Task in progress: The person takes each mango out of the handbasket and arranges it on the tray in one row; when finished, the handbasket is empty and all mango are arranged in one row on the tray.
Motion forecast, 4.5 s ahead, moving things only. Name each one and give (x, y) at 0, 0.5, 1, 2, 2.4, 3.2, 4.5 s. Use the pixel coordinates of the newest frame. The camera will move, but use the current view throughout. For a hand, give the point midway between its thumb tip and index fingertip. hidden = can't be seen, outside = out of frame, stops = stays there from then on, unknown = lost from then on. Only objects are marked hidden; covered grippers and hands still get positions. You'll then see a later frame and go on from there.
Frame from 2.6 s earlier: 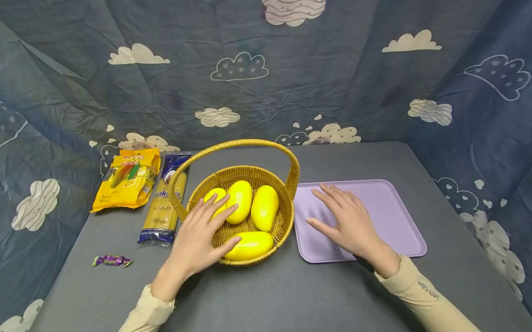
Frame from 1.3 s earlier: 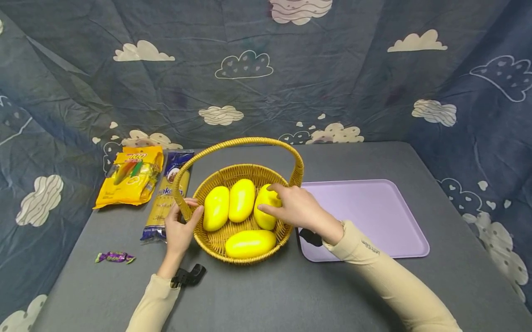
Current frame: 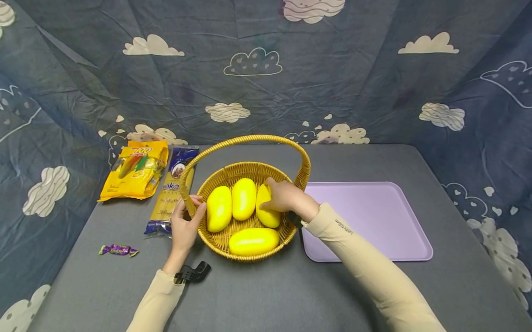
yellow mango: (269, 206) (268, 206) (267, 202) (266, 196) (268, 197) (322, 194) (319, 211)
right hand: (271, 193) (266, 194) (264, 193) (265, 188) (271, 191) (332, 191) (321, 198)

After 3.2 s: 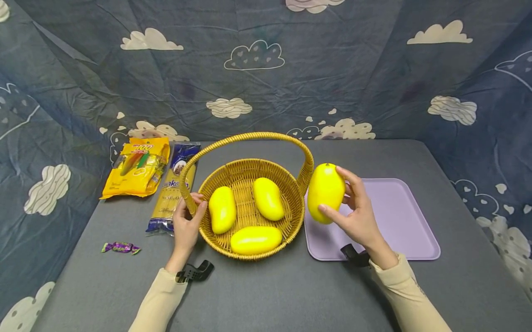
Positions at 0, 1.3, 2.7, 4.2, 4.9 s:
yellow mango: (326, 193) (322, 209) stops
right hand: (335, 189) (324, 196) (332, 194) (272, 189) (270, 190)

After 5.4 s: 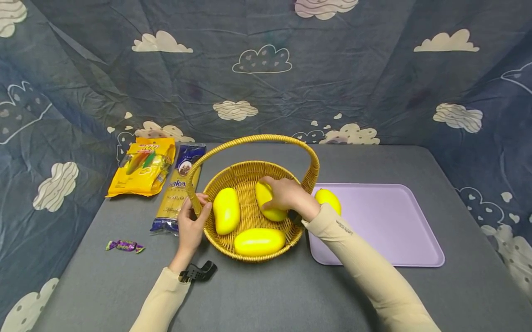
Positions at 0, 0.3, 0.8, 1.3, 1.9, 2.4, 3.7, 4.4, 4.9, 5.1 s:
yellow mango: (271, 201) (269, 202) (266, 203) (266, 204) (262, 200) (267, 202) (368, 190) (362, 205) (358, 211) (357, 212)
right hand: (268, 193) (266, 194) (265, 196) (264, 198) (261, 193) (270, 197) (376, 185) (371, 197) (365, 202) (365, 203)

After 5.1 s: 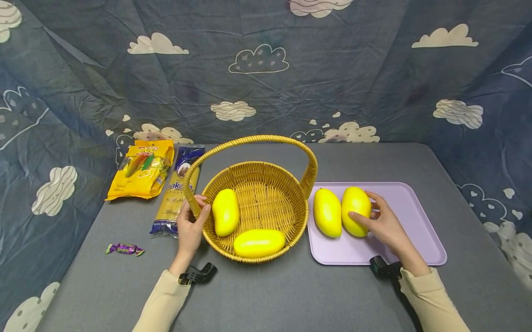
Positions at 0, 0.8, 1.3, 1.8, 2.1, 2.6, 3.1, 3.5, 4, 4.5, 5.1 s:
yellow mango: (259, 243) (259, 243) (259, 243) (259, 243) (259, 243) (259, 243) (259, 243) (259, 243) (259, 233) (263, 223) (265, 218)
right hand: (365, 202) (371, 203) (377, 198) (344, 200) (312, 206) (273, 217) (264, 231) (259, 234) (257, 230) (260, 220) (261, 214)

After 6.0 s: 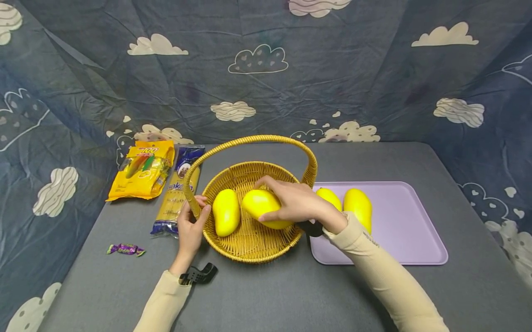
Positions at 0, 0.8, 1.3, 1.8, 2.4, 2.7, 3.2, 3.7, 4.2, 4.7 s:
yellow mango: (268, 208) (293, 199) (345, 186) (387, 183) (392, 198) (390, 204) (387, 208) (387, 214) stops
right hand: (265, 203) (302, 195) (357, 183) (400, 178) (404, 186) (401, 193) (397, 196) (395, 200) (396, 200) (403, 197)

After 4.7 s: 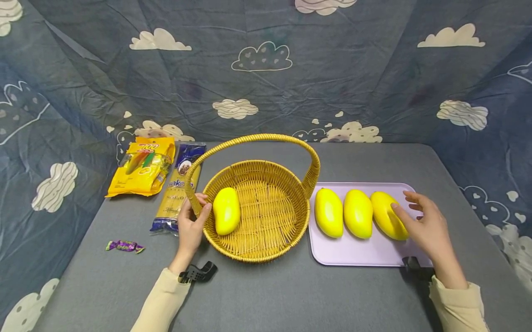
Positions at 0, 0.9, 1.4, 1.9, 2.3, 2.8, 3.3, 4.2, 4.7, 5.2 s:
yellow mango: (227, 211) (227, 211) (227, 211) (227, 211) (227, 211) (227, 211) (232, 214) (248, 222) (256, 221) (257, 208)
right hand: (405, 199) (336, 207) (283, 203) (248, 197) (236, 198) (230, 197) (227, 205) (244, 213) (252, 213) (256, 197)

